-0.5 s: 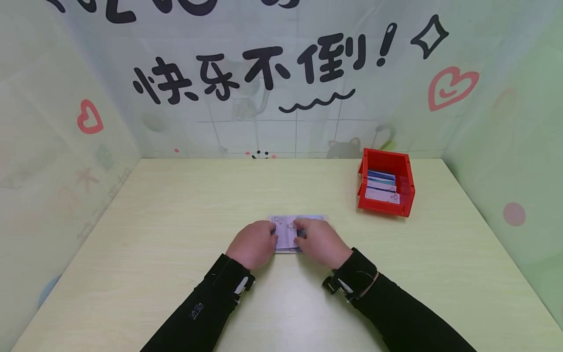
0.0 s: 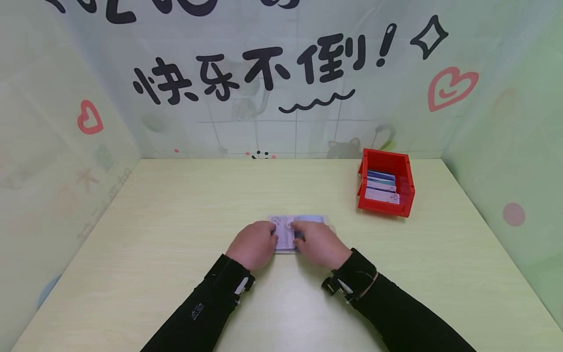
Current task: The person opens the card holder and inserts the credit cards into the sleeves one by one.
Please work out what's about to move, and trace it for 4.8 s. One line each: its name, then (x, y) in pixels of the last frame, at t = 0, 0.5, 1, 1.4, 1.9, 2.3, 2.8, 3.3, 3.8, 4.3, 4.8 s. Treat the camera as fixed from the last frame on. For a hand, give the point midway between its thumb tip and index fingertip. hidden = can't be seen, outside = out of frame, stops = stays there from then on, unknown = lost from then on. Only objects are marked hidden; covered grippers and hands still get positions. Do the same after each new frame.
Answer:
left hand: (273, 235) (273, 236) (273, 233) (274, 227) (276, 223) (275, 220) unknown
right hand: (287, 232) (287, 233) (288, 231) (295, 222) (334, 196) (365, 185) (370, 188) (370, 193) (369, 194) stops

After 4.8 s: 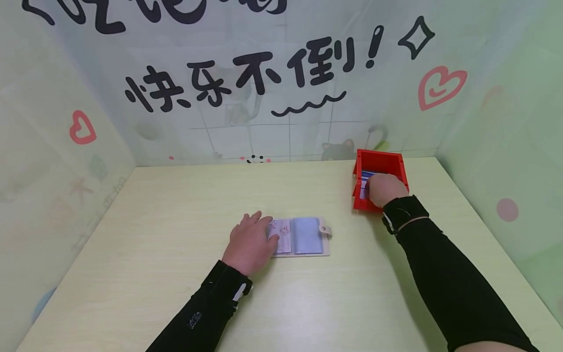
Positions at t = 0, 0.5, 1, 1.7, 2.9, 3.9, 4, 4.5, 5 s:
pale pink patterned card: (366, 193) (367, 191) (370, 187) (375, 182) (324, 217) (306, 226) (305, 227) (300, 226) (288, 223)
right hand: (365, 197) (365, 195) (364, 193) (369, 181) (325, 202) (307, 214) stops

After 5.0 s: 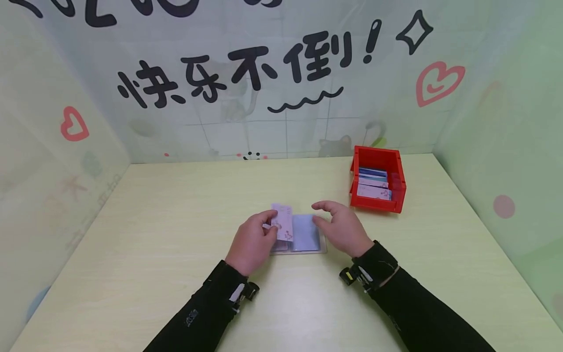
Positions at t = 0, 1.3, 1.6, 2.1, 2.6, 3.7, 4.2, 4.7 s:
pale pink patterned card: (282, 223) (281, 229) (282, 230) (283, 230) (286, 230) (290, 231) (296, 232) (301, 232)
left hand: (274, 218) (273, 221) (274, 222) (275, 222) (277, 223) (283, 231) (288, 233) (289, 232)
right hand: (307, 212) (305, 230) (305, 230) (305, 231) (306, 231) (307, 231) stops

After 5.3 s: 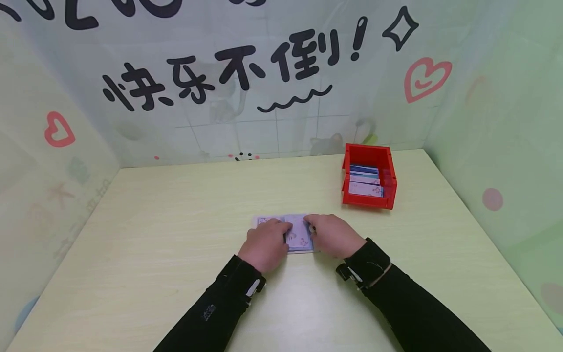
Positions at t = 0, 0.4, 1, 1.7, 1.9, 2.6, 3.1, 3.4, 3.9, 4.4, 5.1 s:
pale pink patterned card: (297, 232) (297, 232) (297, 232) (297, 232) (297, 232) (297, 232) (295, 233) (294, 234) (293, 236) (291, 232) (286, 230)
left hand: (285, 232) (282, 226) (263, 233) (263, 234) (263, 234) (263, 235) (263, 235) (264, 235) (264, 235) (266, 236) (269, 238)
right hand: (301, 227) (302, 225) (293, 227) (294, 229) (294, 229) (294, 228) (295, 231) (296, 231) (294, 224) (289, 209) (281, 207)

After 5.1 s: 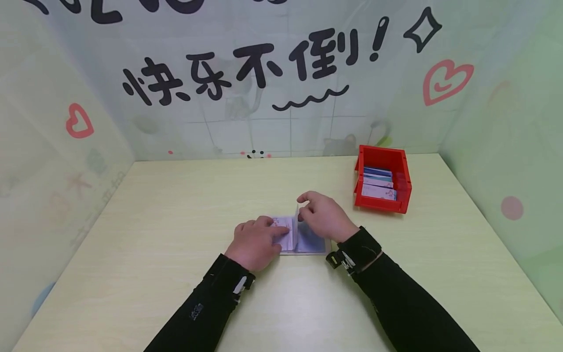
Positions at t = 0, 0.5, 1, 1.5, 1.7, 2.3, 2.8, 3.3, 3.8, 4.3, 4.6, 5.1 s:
pale pink patterned card: (296, 229) (286, 229) (284, 229) (281, 232) stops
left hand: (280, 236) (278, 238) (277, 237) (267, 225) (265, 223) (271, 226) (273, 226) (268, 223) (267, 223) unknown
right hand: (293, 206) (286, 219) (287, 224) (285, 229) (284, 231) (286, 229) (320, 199) (356, 186) (366, 185) stops

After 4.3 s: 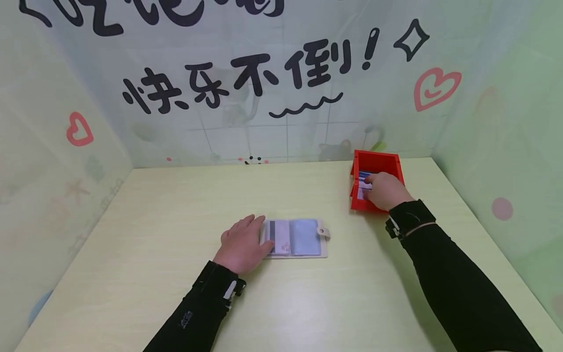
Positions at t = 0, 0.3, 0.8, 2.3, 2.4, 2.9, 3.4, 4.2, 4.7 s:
pale pink patterned card: (364, 195) (364, 195) (364, 195) (362, 191) (362, 190) (363, 190) (366, 192) (372, 186) (369, 183)
right hand: (359, 191) (358, 192) (360, 192) (361, 195) (362, 195) (361, 193) (361, 193) (364, 181) (359, 174)

